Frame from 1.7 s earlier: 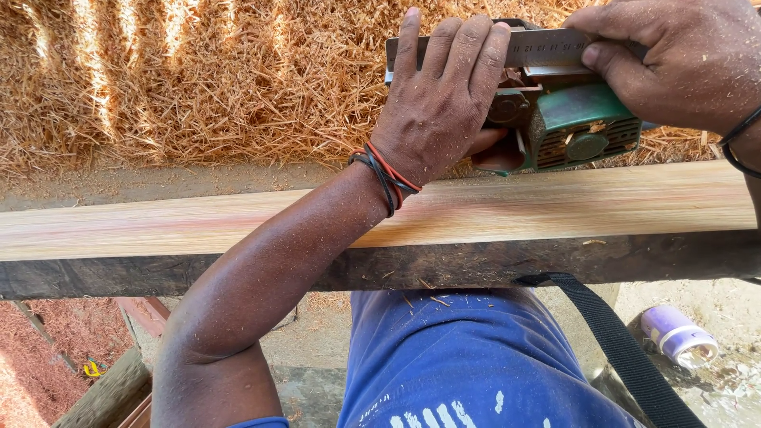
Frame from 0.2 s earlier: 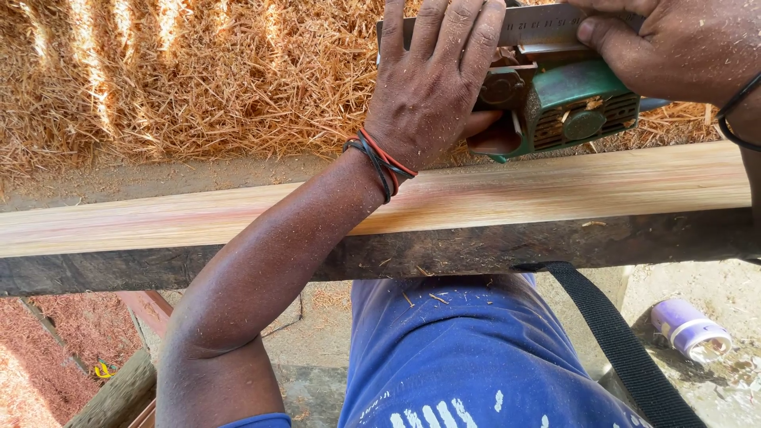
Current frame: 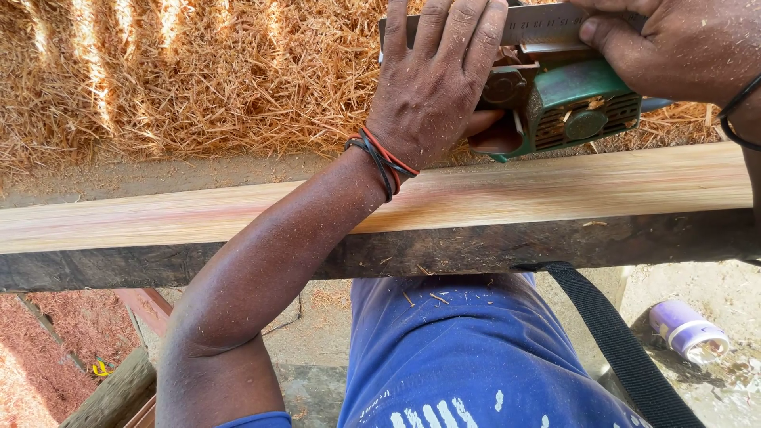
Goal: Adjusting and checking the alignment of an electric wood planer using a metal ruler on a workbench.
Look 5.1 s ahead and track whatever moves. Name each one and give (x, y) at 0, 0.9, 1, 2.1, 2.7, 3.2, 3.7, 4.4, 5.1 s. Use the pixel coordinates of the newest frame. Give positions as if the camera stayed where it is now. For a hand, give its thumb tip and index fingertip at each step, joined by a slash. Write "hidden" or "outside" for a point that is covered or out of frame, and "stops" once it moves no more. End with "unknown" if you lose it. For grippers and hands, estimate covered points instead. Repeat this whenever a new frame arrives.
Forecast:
green electric planer: (545, 90) (553, 92) (552, 90) (578, 60) (569, 58) (565, 60) (567, 51) (568, 46) (568, 41)
metal try square ruler: (542, 24) (558, 21) (558, 18) outside stops
left hand: (476, 60)/outside (490, 113)/outside (491, 111)/(494, 0) (479, 127)/(526, 41) (475, 121)/(516, 52) (476, 121)/(504, 56) (479, 116)/(501, 52) (481, 113)/(500, 51) (483, 112)/(502, 44)

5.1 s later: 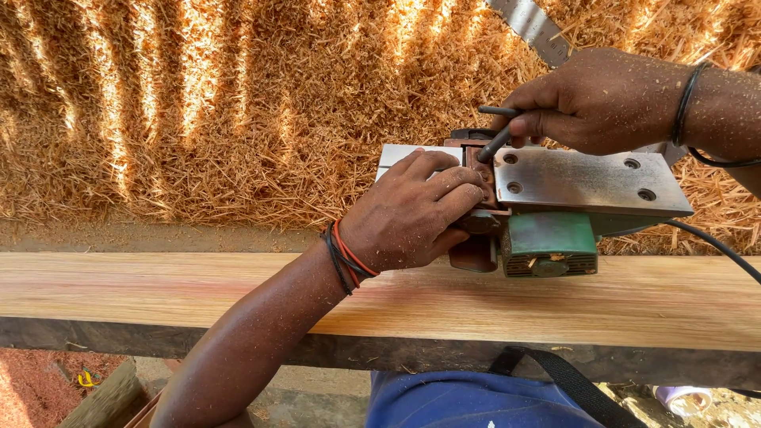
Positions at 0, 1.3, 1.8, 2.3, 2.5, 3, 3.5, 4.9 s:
green electric planer: (535, 201) (533, 206) (533, 206) (534, 204) (534, 203) (532, 202) (530, 205) (539, 217)
metal try square ruler: (554, 48) (554, 48) (554, 48) (554, 48) (554, 48) (554, 48) (554, 48) (579, 101)
dark T-handle socket wrench: (504, 134) (513, 173) (513, 176) (515, 173) (516, 170) (508, 169) (508, 169) (689, 40)
right hand: (514, 133)/(498, 122) (547, 174)/(518, 163) (558, 180)/(511, 175) (556, 185)/(508, 165) (553, 179)/(508, 154) (522, 175)/(512, 151) (525, 168)/(515, 147) (583, 137)/(615, 106)

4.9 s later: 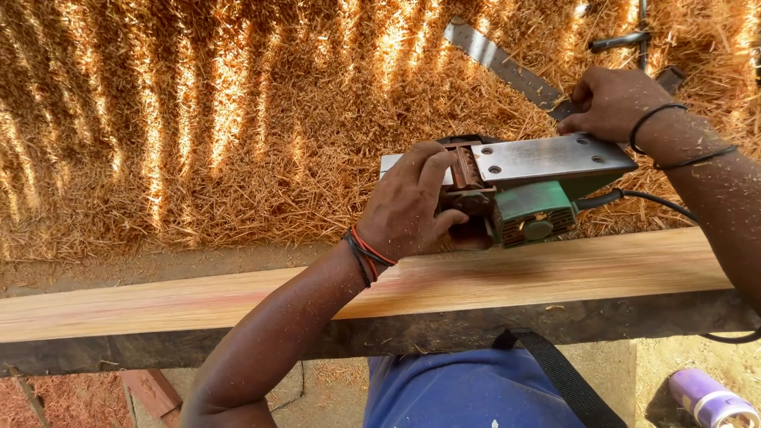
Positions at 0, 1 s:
metal try square ruler: (541, 92) (511, 102)
right hand: (559, 131)/(583, 103) (541, 110)/(540, 85)

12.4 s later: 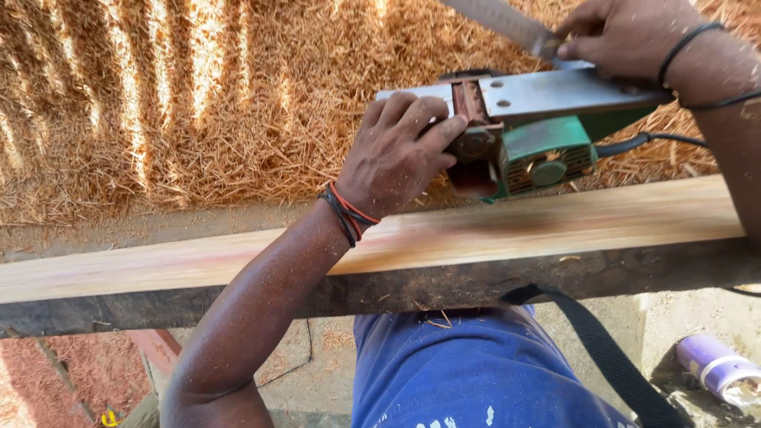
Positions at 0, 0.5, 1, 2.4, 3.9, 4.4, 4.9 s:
green electric planer: (523, 126) (524, 115) (517, 115) (509, 119) (514, 124) stops
dark T-handle socket wrench: hidden outside outside (483, 56) (501, 82) (508, 83) (509, 83)
left hand: (448, 165)/(463, 118) (446, 164)/(457, 121) (443, 168)/(476, 102) (436, 155)/(463, 115) (438, 157)/(456, 116) (436, 153)/(457, 116) (442, 159)/(458, 119)

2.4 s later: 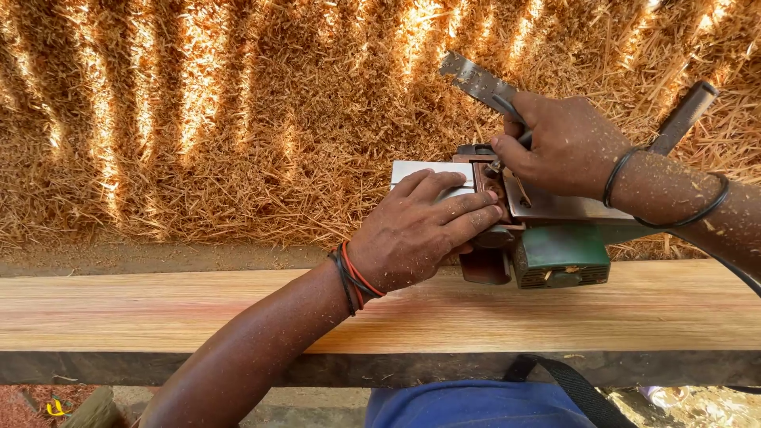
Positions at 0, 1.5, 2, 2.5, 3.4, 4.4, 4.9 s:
metal try square ruler: (504, 97) (504, 97) (504, 97) (504, 97) (504, 97) (540, 142) (687, 39)
dark T-handle socket wrench: (514, 133) (535, 174) (541, 174) (540, 173) (536, 179) (631, 61) (631, 61)
left hand: (468, 241)/(499, 208) (469, 243)/(494, 210) (469, 240)/(495, 210) (473, 246)/(496, 213) (470, 254)/(492, 215) (463, 261)/(501, 225) (466, 250)/(478, 216)
right hand: (500, 144)/(518, 131) (515, 186)/(526, 173) (519, 185)/(531, 171) (518, 186)/(531, 170) (517, 193)/(531, 178) (566, 166)/(584, 147) (650, 116)/(643, 112)

